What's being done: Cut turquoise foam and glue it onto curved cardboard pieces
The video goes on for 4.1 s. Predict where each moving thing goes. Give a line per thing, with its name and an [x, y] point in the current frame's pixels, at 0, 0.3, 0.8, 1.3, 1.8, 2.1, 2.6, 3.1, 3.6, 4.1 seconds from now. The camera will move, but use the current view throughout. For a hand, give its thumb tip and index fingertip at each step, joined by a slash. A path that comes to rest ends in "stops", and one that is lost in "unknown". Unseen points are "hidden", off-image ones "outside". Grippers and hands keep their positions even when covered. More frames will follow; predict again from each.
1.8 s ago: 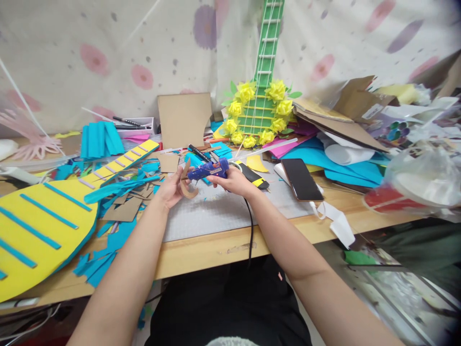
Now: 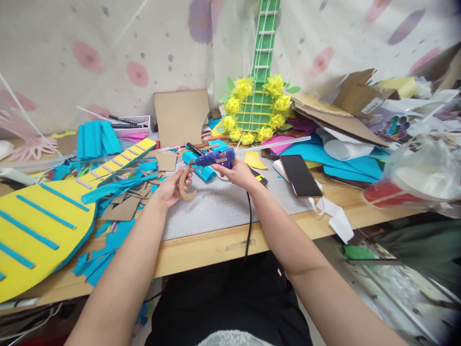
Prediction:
blue hot glue gun: [217, 158] [218, 156] [219, 155] [219, 157] [216, 160] [214, 163] [213, 163] [212, 169] [213, 171] [216, 172]
left hand: [185, 165]/[193, 169] [184, 165]/[193, 170] [184, 166]/[193, 170] [184, 166]/[194, 169] [184, 166]/[192, 168] [184, 166]/[191, 168] [184, 166]/[190, 170] [183, 166]/[190, 167] [182, 164]/[190, 166] [178, 163]/[186, 163]
right hand: [212, 165]/[217, 169] [213, 162]/[217, 166] [214, 162]/[219, 167] [214, 164]/[219, 169] [211, 167]/[220, 173] [209, 171]/[218, 176] [209, 171]/[215, 174] [208, 177]/[212, 174] [209, 181]/[213, 180] [212, 182]/[216, 181]

